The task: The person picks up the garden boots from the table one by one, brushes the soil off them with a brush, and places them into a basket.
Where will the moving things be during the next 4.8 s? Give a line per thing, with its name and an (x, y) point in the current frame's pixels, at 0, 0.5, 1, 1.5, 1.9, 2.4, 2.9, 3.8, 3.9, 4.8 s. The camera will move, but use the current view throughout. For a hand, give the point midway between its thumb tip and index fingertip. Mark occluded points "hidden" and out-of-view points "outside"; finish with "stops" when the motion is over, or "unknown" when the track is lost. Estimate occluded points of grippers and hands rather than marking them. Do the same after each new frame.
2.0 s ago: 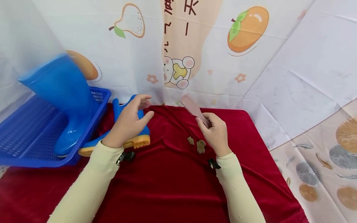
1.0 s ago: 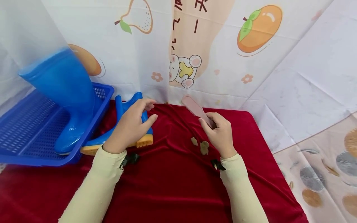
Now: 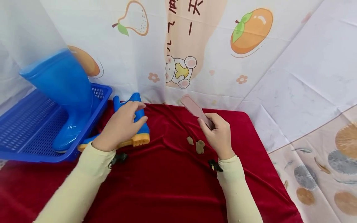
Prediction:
blue rubber boot: (126, 123) (126, 123) (136, 125) (136, 124) (141, 122) (158, 112) (158, 119) (154, 107) (150, 105) (143, 106)
pink brush: (196, 111) (196, 112) (199, 110) (198, 110) (198, 110) (193, 112) (178, 122) (175, 122) (173, 121) (165, 120)
brown clump of soil: (131, 119) (131, 119) (132, 118) (132, 115) (136, 112) (147, 105) (155, 117) (156, 116) (155, 115) (153, 115)
left hand: (144, 111) (119, 110) (117, 115) (116, 114) (124, 109) (135, 101) (147, 116) (145, 104) (143, 103) (147, 106)
right hand: (200, 119) (199, 120) (202, 119) (202, 119) (201, 119) (197, 121) (183, 129) (178, 125) (177, 125) (170, 123)

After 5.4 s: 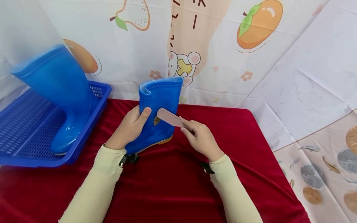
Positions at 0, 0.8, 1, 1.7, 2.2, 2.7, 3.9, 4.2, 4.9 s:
brown clump of soil: (157, 118) (158, 117) (159, 116) (159, 114) (160, 114) (159, 118) (168, 145) stops

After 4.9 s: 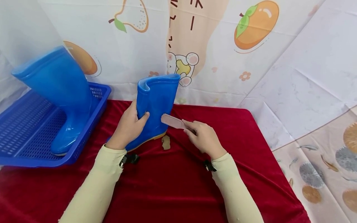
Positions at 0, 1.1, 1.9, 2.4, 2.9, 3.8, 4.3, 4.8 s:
pink brush: (178, 124) (174, 121) (171, 121) (179, 121) (183, 111) (203, 104) stops
left hand: (144, 104) (148, 108) (150, 109) (147, 108) (148, 108) (148, 109) (143, 109) (140, 112)
right hand: (181, 126) (178, 124) (176, 125) (182, 125) (188, 124) (203, 119) stops

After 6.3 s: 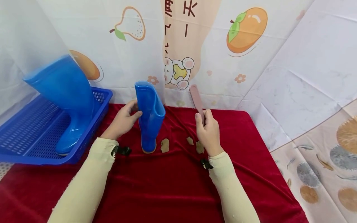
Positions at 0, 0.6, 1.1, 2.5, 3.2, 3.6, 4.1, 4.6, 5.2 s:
blue rubber boot: (150, 118) (155, 117) (155, 113) (155, 114) (154, 112) (150, 113) stops
pink brush: (197, 103) (180, 121) (176, 123) (171, 120) (172, 119) (171, 119) (166, 114) (162, 117) (165, 118)
left hand: (139, 106) (142, 123) (157, 122) (144, 113) (146, 114) (142, 108) (140, 107) (143, 108) (139, 106)
right hand: (197, 118) (181, 127) (177, 128) (176, 126) (177, 125) (176, 125) (172, 120) (169, 123) (171, 123)

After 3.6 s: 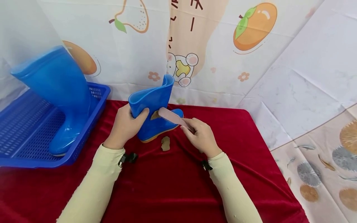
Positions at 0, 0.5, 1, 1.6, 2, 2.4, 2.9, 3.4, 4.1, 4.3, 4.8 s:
pink brush: (175, 118) (170, 113) (166, 116) (169, 117) stops
left hand: (144, 107) (143, 105) (146, 107) (141, 104) (141, 103) (146, 108) (139, 103) (139, 102) (141, 104) (138, 101) (145, 105)
right hand: (180, 124) (177, 120) (173, 123) stops

